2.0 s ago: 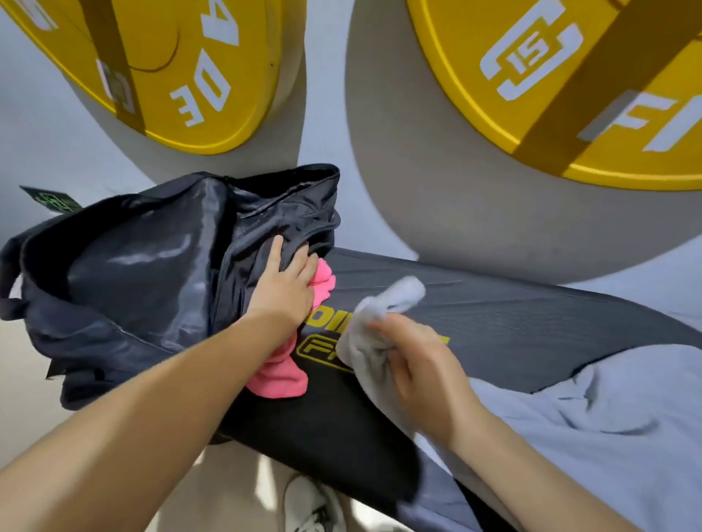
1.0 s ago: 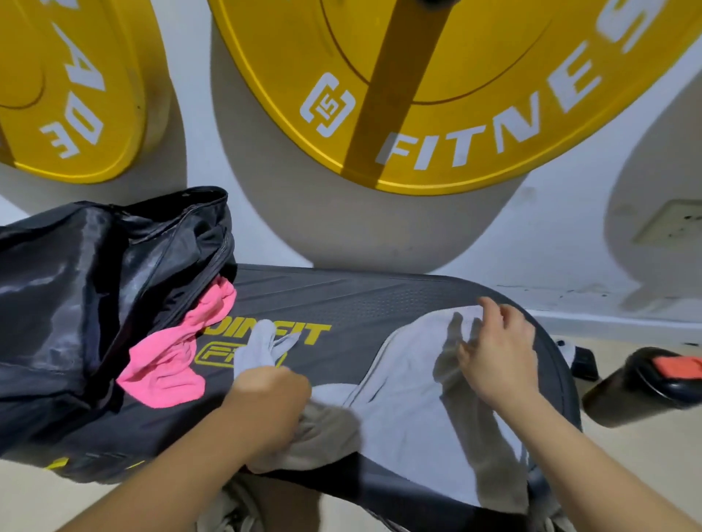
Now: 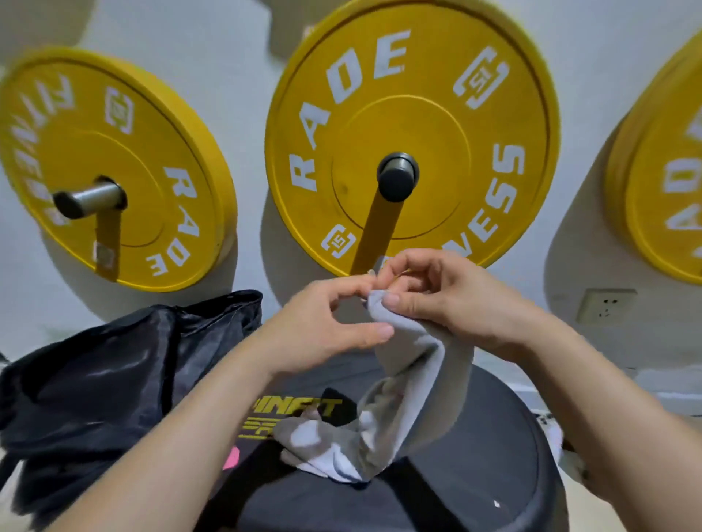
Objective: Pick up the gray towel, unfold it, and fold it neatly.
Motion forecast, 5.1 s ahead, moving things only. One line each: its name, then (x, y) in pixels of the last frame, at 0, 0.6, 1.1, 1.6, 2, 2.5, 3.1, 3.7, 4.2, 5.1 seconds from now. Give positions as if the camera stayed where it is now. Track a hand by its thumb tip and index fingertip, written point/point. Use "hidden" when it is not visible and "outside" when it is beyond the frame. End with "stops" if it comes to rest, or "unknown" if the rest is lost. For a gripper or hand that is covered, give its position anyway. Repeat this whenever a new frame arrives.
gray towel: (400, 395) outside (340, 490) (319, 355) (413, 457) (418, 453) (388, 447) (421, 449) (394, 430) (387, 437)
left hand: (394, 330)/(390, 304) (91, 181)/(65, 189) (179, 266)/(173, 268) (347, 176)/(349, 180) (446, 348)/(448, 352) (477, 376)/(498, 370) (442, 518)/(435, 525) (324, 440)/(330, 432) (261, 406)/(256, 430) (256, 439)/(259, 436)

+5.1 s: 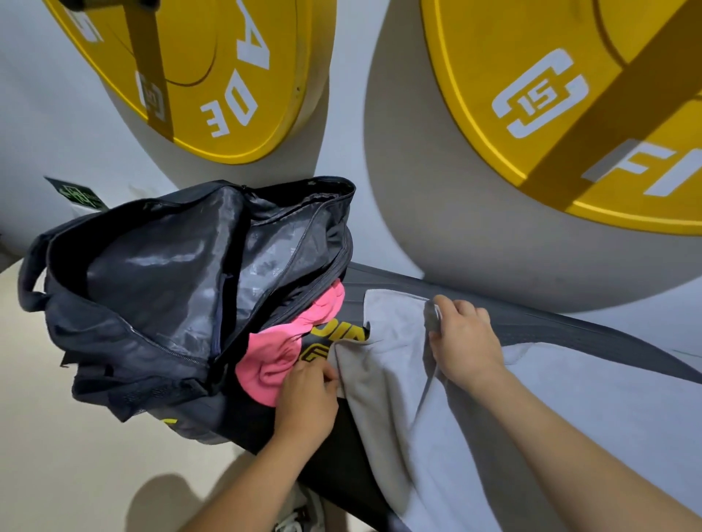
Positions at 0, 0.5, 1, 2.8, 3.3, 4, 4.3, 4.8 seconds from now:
gray towel: (516, 439) (437, 413) (425, 408) (484, 447) (475, 429) (486, 446) (536, 468) (532, 462)
left hand: (329, 379)/(333, 376) (254, 396)/(290, 383) (241, 422)/(276, 369) outside unknown
right hand: (435, 327)/(438, 294) (375, 299)/(379, 291) (363, 270)/(367, 284) outside outside outside outside outside

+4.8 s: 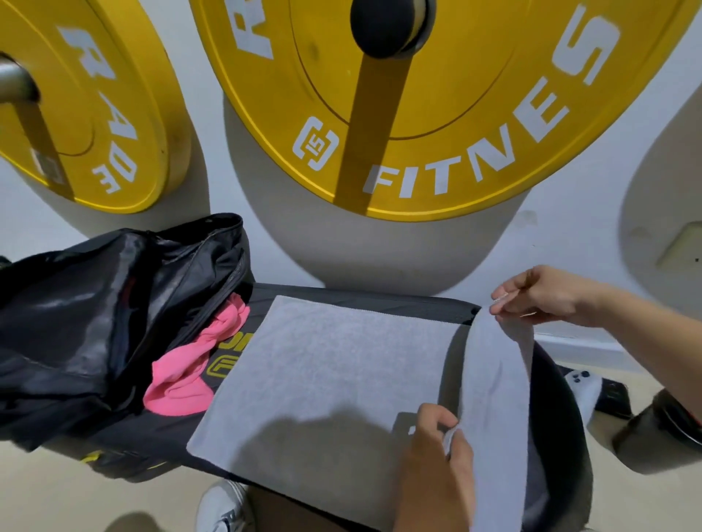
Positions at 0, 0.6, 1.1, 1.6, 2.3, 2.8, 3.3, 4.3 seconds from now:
gray towel: (367, 400) (323, 385) (291, 391) (293, 383) (199, 357) outside (342, 431) (351, 384)
left hand: (456, 421)/(457, 419) (257, 419)/(274, 408) (207, 433)/(199, 425) (210, 423)/(199, 429) (51, 396)/(33, 399) outside (238, 335)/(256, 332) (291, 291)/(290, 285)
right hand: (508, 306)/(497, 303) (331, 261)/(334, 271) (275, 299)/(276, 303) (276, 296)/(276, 301) (351, 215)/(337, 219) (548, 444)/(540, 460) (450, 358)/(452, 370) (432, 299)/(428, 302)

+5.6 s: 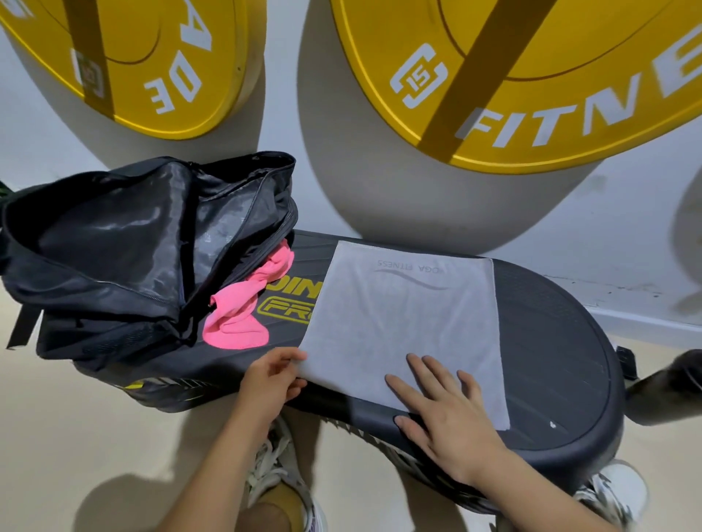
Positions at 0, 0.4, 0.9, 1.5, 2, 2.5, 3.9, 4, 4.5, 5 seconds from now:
gray towel: (404, 329) (406, 329) (403, 328) (402, 344) (410, 387) (401, 350) (410, 352) (413, 352) (408, 354) (407, 354)
left hand: (294, 371)/(305, 360) (301, 368)/(307, 359) (296, 397)/(322, 366) (290, 401)/(313, 390) (303, 401)/(318, 399) (310, 306)/(316, 315) (324, 356)/(324, 333) (318, 363)/(326, 339) (353, 358)/(345, 336) (331, 345)/(322, 320)
right hand: (402, 418)/(397, 387) (394, 408)/(400, 392) (440, 409)/(423, 385) (505, 444)/(499, 445) (515, 424)/(527, 431) (492, 310)/(492, 330) (383, 338)/(387, 310) (351, 354)/(355, 333) (367, 362)/(368, 344) (453, 333)/(469, 307)

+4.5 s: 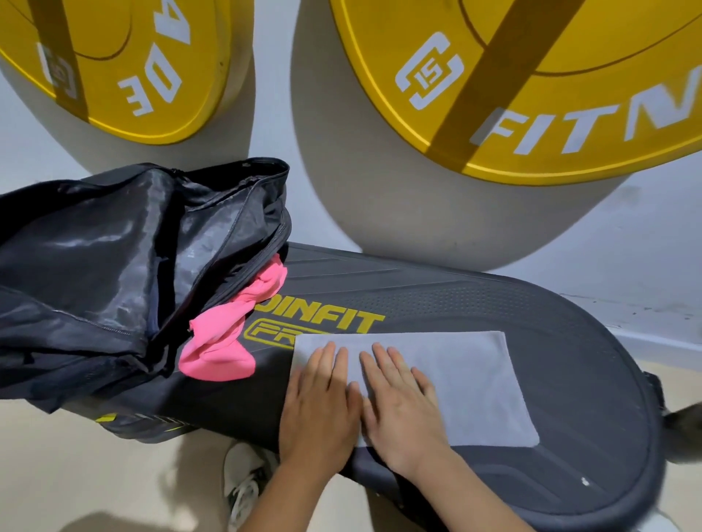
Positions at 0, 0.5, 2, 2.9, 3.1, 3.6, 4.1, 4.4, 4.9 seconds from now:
gray towel: (415, 388) (413, 388) (428, 276) (389, 397) (392, 405) (400, 475) (392, 413) stops
left hand: (352, 392)/(343, 364) (327, 376)/(317, 346) (349, 205)/(374, 212) (341, 521)/(363, 492) outside/(374, 467) (374, 525)/outside (355, 359)/(349, 362) (354, 365)/(347, 377) (350, 355)/(336, 362)
right hand: (367, 398)/(369, 375) (466, 366)/(483, 333) (451, 171)/(453, 158) (449, 492)/(416, 476) (446, 504)/(427, 496) (456, 524)/outside (417, 354)/(430, 369) (415, 350)/(423, 365) (420, 342)/(425, 360)

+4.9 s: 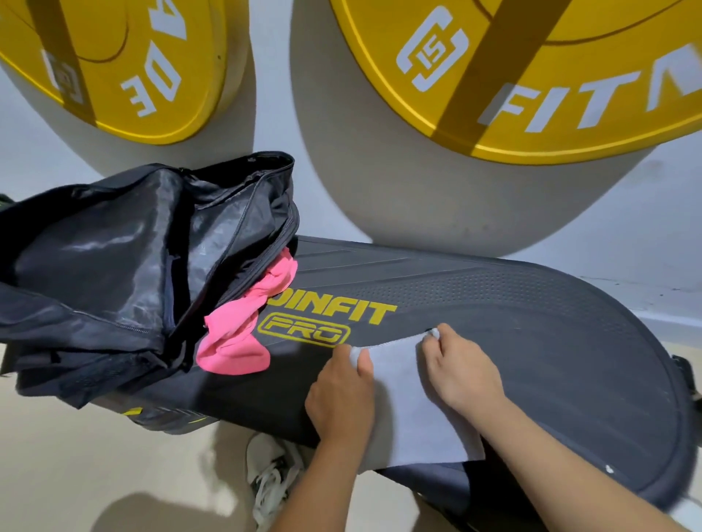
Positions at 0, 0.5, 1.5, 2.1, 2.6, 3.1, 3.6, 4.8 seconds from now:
gray towel: (406, 404) (401, 403) (397, 390) (401, 382) (411, 436) (409, 412) (406, 405) (404, 461)
left hand: (361, 347)/(348, 354) (356, 340)/(349, 356) (387, 443)/(397, 401) (380, 447)/(387, 433) (389, 472)/(395, 456) (373, 396)/(358, 405) (414, 446)/(421, 401) (408, 418)/(354, 301)
right hand: (432, 332)/(438, 350) (432, 342)/(433, 345) (399, 416)/(410, 382) (433, 472)/(407, 421) (441, 471)/(443, 464) (440, 387)/(451, 401) (433, 377)/(446, 354) (403, 397)/(363, 384)

